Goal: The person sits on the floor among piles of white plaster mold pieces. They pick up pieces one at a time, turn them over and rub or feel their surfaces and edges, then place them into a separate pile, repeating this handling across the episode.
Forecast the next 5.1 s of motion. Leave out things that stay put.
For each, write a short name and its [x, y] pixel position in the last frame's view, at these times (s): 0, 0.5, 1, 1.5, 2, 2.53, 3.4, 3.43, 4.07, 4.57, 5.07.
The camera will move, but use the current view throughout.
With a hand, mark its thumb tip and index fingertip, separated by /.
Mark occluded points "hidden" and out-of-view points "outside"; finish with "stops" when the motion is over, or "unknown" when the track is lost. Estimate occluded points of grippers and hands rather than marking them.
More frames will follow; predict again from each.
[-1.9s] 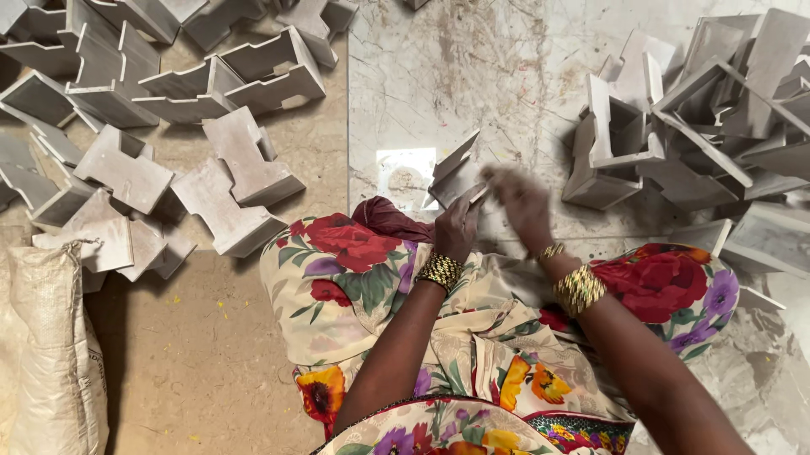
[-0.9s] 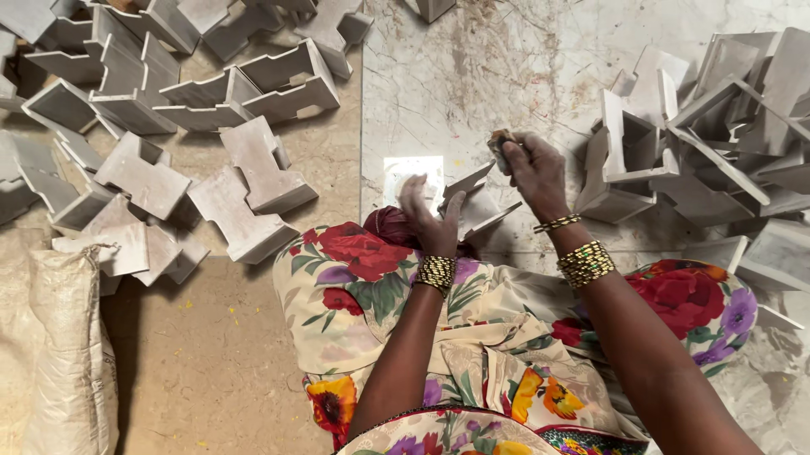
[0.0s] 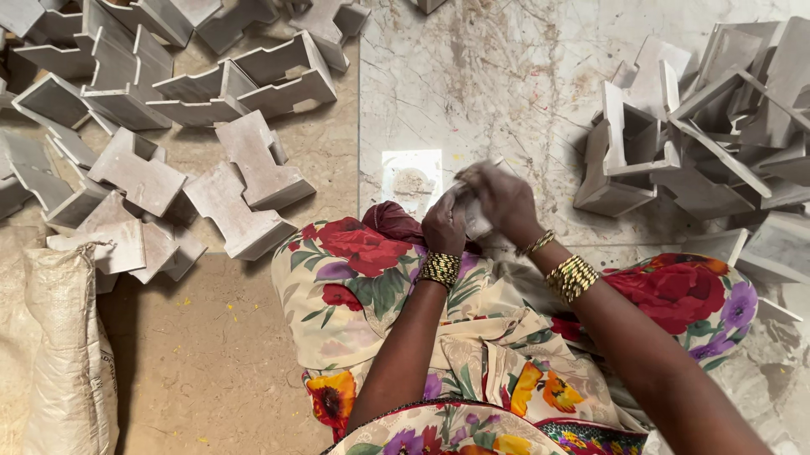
white U-shaped notched piece: [478, 202] [479, 187] [465, 181] [458, 175] [472, 190] [477, 207] [480, 175] [480, 174] [495, 178] [803, 50] outside
small folded sandpaper scrap: [466, 178] [568, 185] [551, 187] [480, 163] [490, 204] [470, 214] [525, 185] [516, 185] [518, 211] [655, 162] outside
left hand: [461, 198]/[455, 187] [443, 194]/[445, 173] [460, 208]/[461, 197] [483, 207]/[464, 195] [465, 193]/[455, 182] [432, 182]/[445, 199] [472, 206]/[464, 189] [471, 205]/[464, 189] [487, 213]/[479, 197] [706, 142]/[695, 78] [719, 167]/[729, 101]
right hand: [480, 170]/[477, 166] [576, 179]/[571, 176] [557, 181]/[551, 179] [484, 151]/[477, 151] [497, 211]/[491, 200] [468, 216]/[465, 205] [526, 189]/[523, 180] [520, 190]/[515, 181] [526, 209]/[517, 205] [808, 126]/[800, 117] outside

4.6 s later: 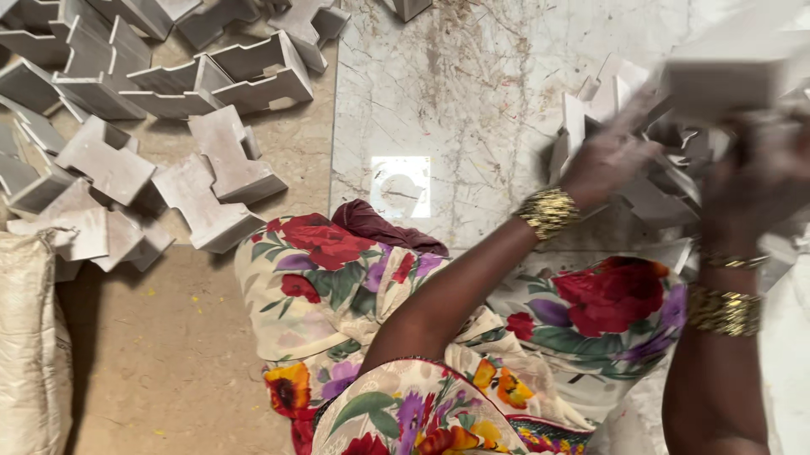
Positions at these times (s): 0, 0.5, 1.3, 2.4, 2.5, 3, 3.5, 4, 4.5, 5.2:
white U-shaped notched piece: [728, 70] [777, 79] hidden hidden hidden hidden hidden hidden hidden hidden
white U-shaped notched piece: [237, 155] [237, 155] [237, 155] [444, 204] [456, 192] [445, 178] [453, 174] [453, 171] [465, 191] [470, 186]
small folded sandpaper scrap: [604, 169] [755, 118] [466, 192] [503, 187] [504, 185] [477, 185] [458, 192] [447, 185] [434, 222] [449, 217]
left hand: [648, 151]/[639, 92] [663, 177]/[670, 115] [308, 155]/[274, 161] [432, 216]/[435, 200] [435, 224]/[439, 208] [441, 211]/[438, 201] [438, 213]/[427, 184] [436, 214]/[431, 188] [434, 223]/[431, 189] [441, 217]/[441, 197]
right hand: [734, 139]/[725, 130] [769, 139]/[764, 123] [468, 188]/[465, 184] [505, 184]/[505, 173] [504, 185]/[506, 171] [482, 180]/[477, 171] [466, 195]/[459, 186] [454, 175]/[451, 176] [439, 221]/[431, 213] [459, 210]/[459, 210]

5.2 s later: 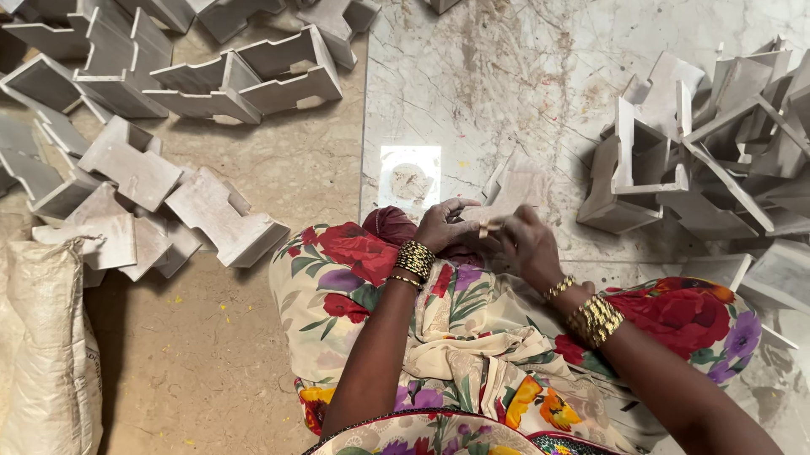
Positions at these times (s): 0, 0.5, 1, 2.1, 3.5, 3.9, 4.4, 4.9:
white U-shaped notched piece: [513, 196] [504, 198] [510, 199] [491, 189] [495, 203] [501, 198] [496, 195] [490, 188]
small folded sandpaper scrap: [489, 227] [513, 146] [534, 212] [534, 160] [516, 155] [488, 175] [472, 211] [547, 206]
left hand: [479, 226]/[478, 205] [482, 227]/[478, 205] [479, 222]/[471, 204] [486, 232]/[447, 188] [494, 243]/[465, 191] [492, 242]/[464, 188] [492, 235]/[465, 182] [483, 226]/[470, 194]
right hand: [500, 221]/[499, 221] [510, 149]/[507, 148] [536, 216]/[534, 205] [531, 168]/[523, 161] [523, 163]/[516, 151] [487, 184]/[480, 175] [486, 214]/[470, 209] [548, 211]/[538, 204]

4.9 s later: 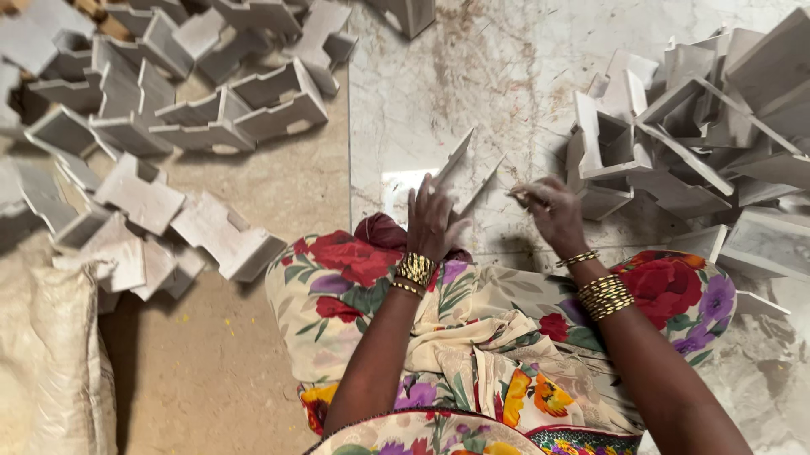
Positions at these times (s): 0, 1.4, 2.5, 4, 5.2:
white U-shaped notched piece: [466, 183] [442, 195] [436, 190] [458, 194] [461, 206]
small folded sandpaper scrap: [521, 196] [498, 196] [490, 199] [473, 189] [448, 161]
left hand: [465, 222]/[448, 192] [427, 193]/[430, 187] [437, 193]/[447, 203] [435, 199]/[435, 192] [423, 190]/[445, 189]
right hand: [523, 201]/[513, 195] [499, 201]/[497, 203] [484, 201]/[484, 207] [485, 183]/[475, 179] [452, 160]/[445, 158]

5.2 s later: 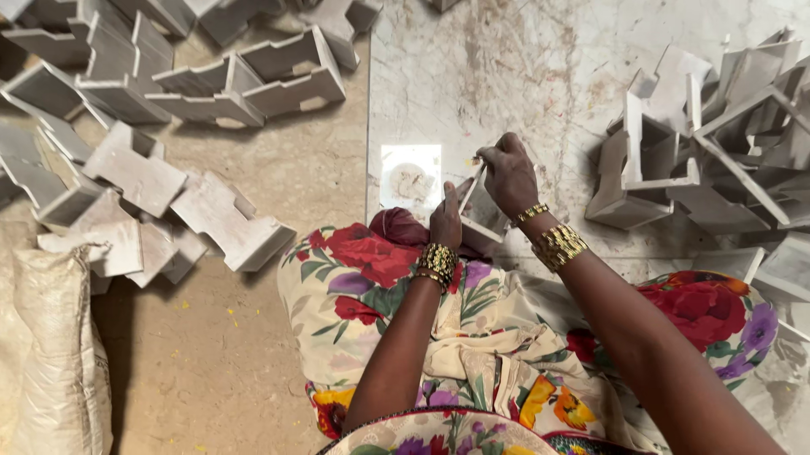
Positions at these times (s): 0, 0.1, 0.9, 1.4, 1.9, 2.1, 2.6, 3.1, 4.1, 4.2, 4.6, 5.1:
white U-shaped notched piece: [483, 205] [487, 206] [497, 203] [494, 206] [491, 198] [491, 203] [491, 203] [492, 202] [482, 198] [500, 182] [580, 171] outside
small folded sandpaper scrap: [480, 158] [477, 174] [466, 204] [465, 201] [520, 251] [539, 209] [509, 212] [441, 208] [487, 182] [511, 199] [507, 207] [673, 222]
left hand: [446, 185]/[468, 185] [446, 183]/[469, 184] [437, 184]/[469, 188] [437, 185]/[449, 189] [440, 182]/[466, 177] [443, 182]/[443, 181] [501, 215]/[496, 204] [441, 191]/[438, 200] [487, 179]/[484, 173] [508, 198]/[506, 190] [511, 199]/[511, 188] [673, 204]/[673, 190]
right hand: [484, 158]/[476, 154] [480, 178]/[471, 174] [470, 207]/[473, 205] [471, 198]/[472, 195] [530, 240]/[520, 235] [544, 205]/[538, 197] [519, 216]/[518, 198] [478, 254]/[495, 215] [512, 234]/[511, 222] [517, 224]/[519, 211] [559, 233]/[569, 222] [808, 252]/outside

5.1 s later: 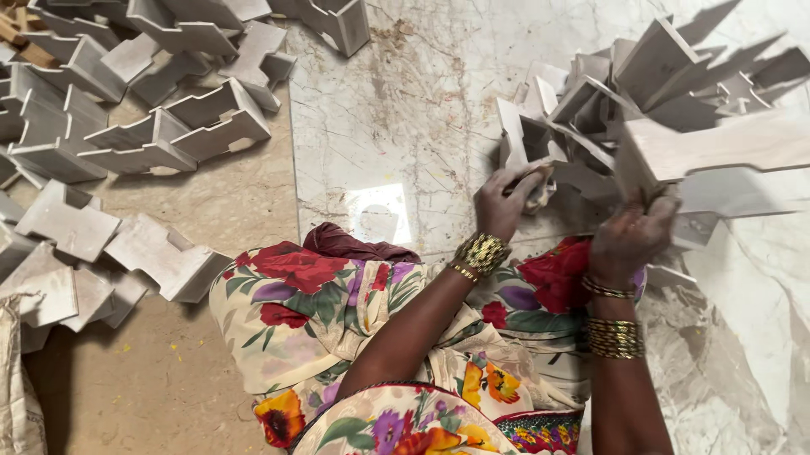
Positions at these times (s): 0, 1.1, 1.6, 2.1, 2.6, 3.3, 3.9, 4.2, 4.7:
white U-shaped notched piece: [709, 158] [484, 89] [485, 98] stops
white U-shaped notched piece: [167, 257] [167, 257] [161, 257] [176, 273] [360, 118] [399, 179] [399, 200] [387, 181] [416, 184]
small folded sandpaper scrap: [539, 190] [397, 203] [392, 206] [389, 210] [373, 210] [442, 190] [464, 181] [468, 172] [427, 212]
left hand: [535, 175]/[533, 163] [390, 192]/[392, 191] [377, 196]/[378, 195] [375, 201]/[375, 201] [363, 195]/[364, 197] [410, 214]/[397, 199] [419, 218]/[414, 211] [379, 204]/[375, 198] [418, 225]/[399, 212]
right hand: [630, 191]/[642, 186] [446, 112]/[451, 111] [207, 269]/[199, 246] [195, 292]/[206, 278] [356, 152]/[365, 151] [444, 193]/[443, 188] [467, 175]/[465, 169] [468, 171]/[471, 162] [431, 202]/[428, 196]

